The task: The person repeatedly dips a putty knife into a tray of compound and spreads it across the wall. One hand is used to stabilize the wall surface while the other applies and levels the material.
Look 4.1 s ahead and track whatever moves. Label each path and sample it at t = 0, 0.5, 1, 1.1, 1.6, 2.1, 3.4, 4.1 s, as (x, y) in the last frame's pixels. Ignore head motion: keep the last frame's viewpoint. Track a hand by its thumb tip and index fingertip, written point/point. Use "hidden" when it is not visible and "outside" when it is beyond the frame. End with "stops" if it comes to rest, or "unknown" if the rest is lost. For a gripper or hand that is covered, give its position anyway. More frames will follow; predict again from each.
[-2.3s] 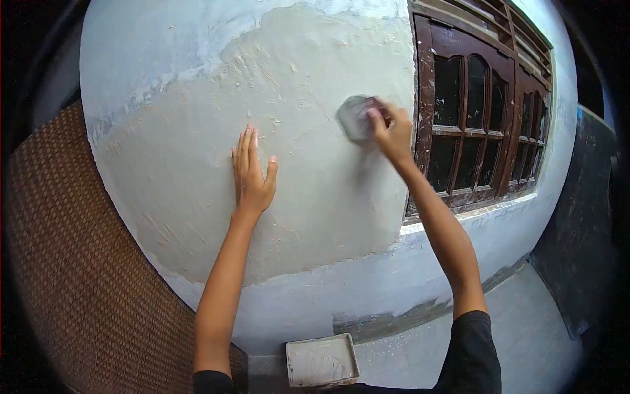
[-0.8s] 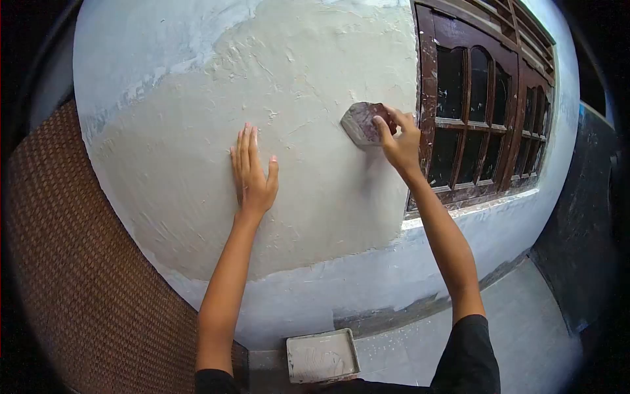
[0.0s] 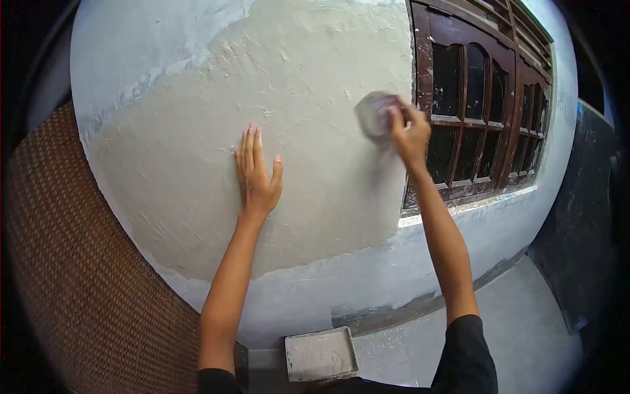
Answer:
dark red putty knife: (379, 114) (383, 104) (369, 88) (391, 79) (366, 99) (389, 99) (371, 111) (400, 100)
right hand: (397, 108)/(404, 98) (392, 101)/(399, 91) (380, 83)/(385, 76) (404, 74)/(409, 71) (381, 92)/(388, 86) (399, 95)/(405, 90) (383, 105)/(387, 93) (413, 99)/(418, 92)

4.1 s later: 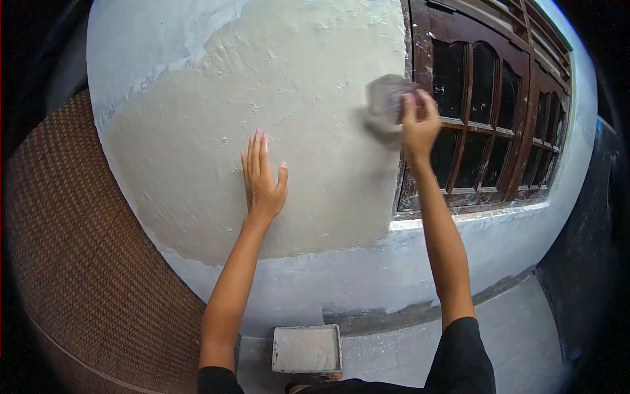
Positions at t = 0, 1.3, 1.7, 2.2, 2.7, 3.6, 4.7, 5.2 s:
dark red putty knife: (392, 98) (387, 106) (414, 92) (400, 87) (415, 105) (316, 308) (313, 364) (317, 361)
right hand: (405, 97)/(412, 90) (399, 100)/(405, 95) (424, 91)/(428, 89) (412, 86)/(415, 82) (426, 106)/(433, 103) (323, 305)/(323, 302) (321, 370)/(316, 366) (321, 363)/(317, 361)

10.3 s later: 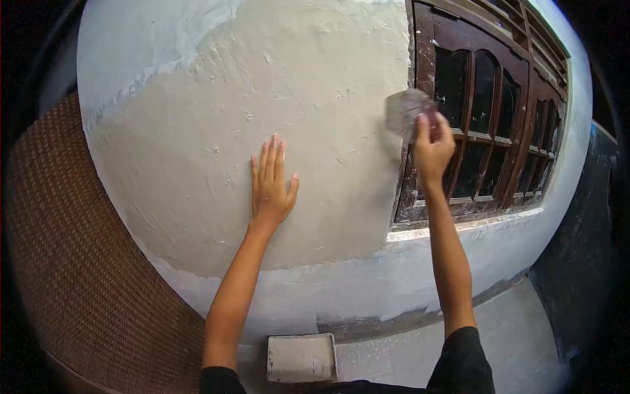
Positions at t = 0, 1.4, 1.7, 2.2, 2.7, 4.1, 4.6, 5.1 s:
dark red putty knife: (409, 113) (419, 119) (353, 154) (347, 151) (375, 129) (382, 159) (368, 173) (394, 155)
right hand: (419, 117)/(427, 113) (427, 122)/(434, 118) (368, 150)/(372, 137) (359, 148)/(361, 136) (387, 127)/(396, 115) (394, 159)/(402, 147) (380, 173)/(384, 161) (404, 154)/(412, 147)

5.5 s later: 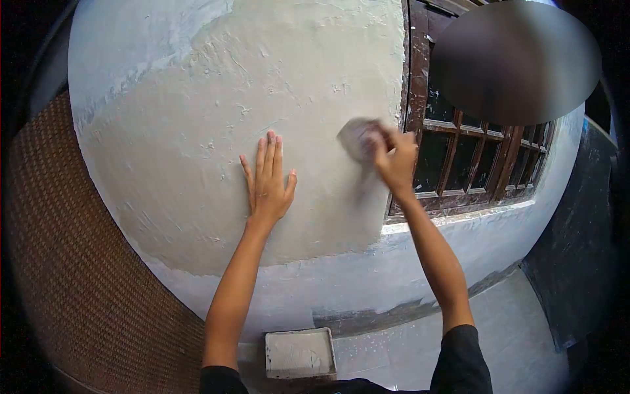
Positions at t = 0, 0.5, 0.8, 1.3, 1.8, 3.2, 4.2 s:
dark red putty knife: (361, 139) (394, 142) (376, 159) (385, 159) (360, 162) (406, 53) (392, 83)
right hand: (373, 140)/(379, 129) (400, 143)/(408, 137) (387, 157)/(393, 148) (394, 161)/(401, 153) (370, 161)/(371, 148) (416, 52)/(422, 44) (405, 81)/(411, 71)

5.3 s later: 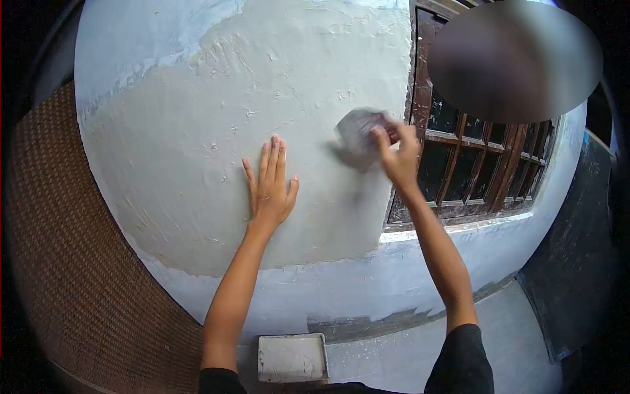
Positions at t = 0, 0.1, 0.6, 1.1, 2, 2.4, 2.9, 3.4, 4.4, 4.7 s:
dark red putty knife: (364, 131) (349, 150) (391, 138) (421, 137) (429, 94) (427, 96) (402, 112) (401, 125) (361, 174) (390, 170)
right hand: (376, 131)/(383, 119) (363, 143)/(368, 128) (401, 138)/(410, 130) (431, 139)/(437, 136) (433, 96)/(442, 90) (432, 97)/(440, 94) (412, 110)/(420, 106) (410, 125)/(417, 119) (372, 173)/(378, 162) (402, 170)/(409, 163)

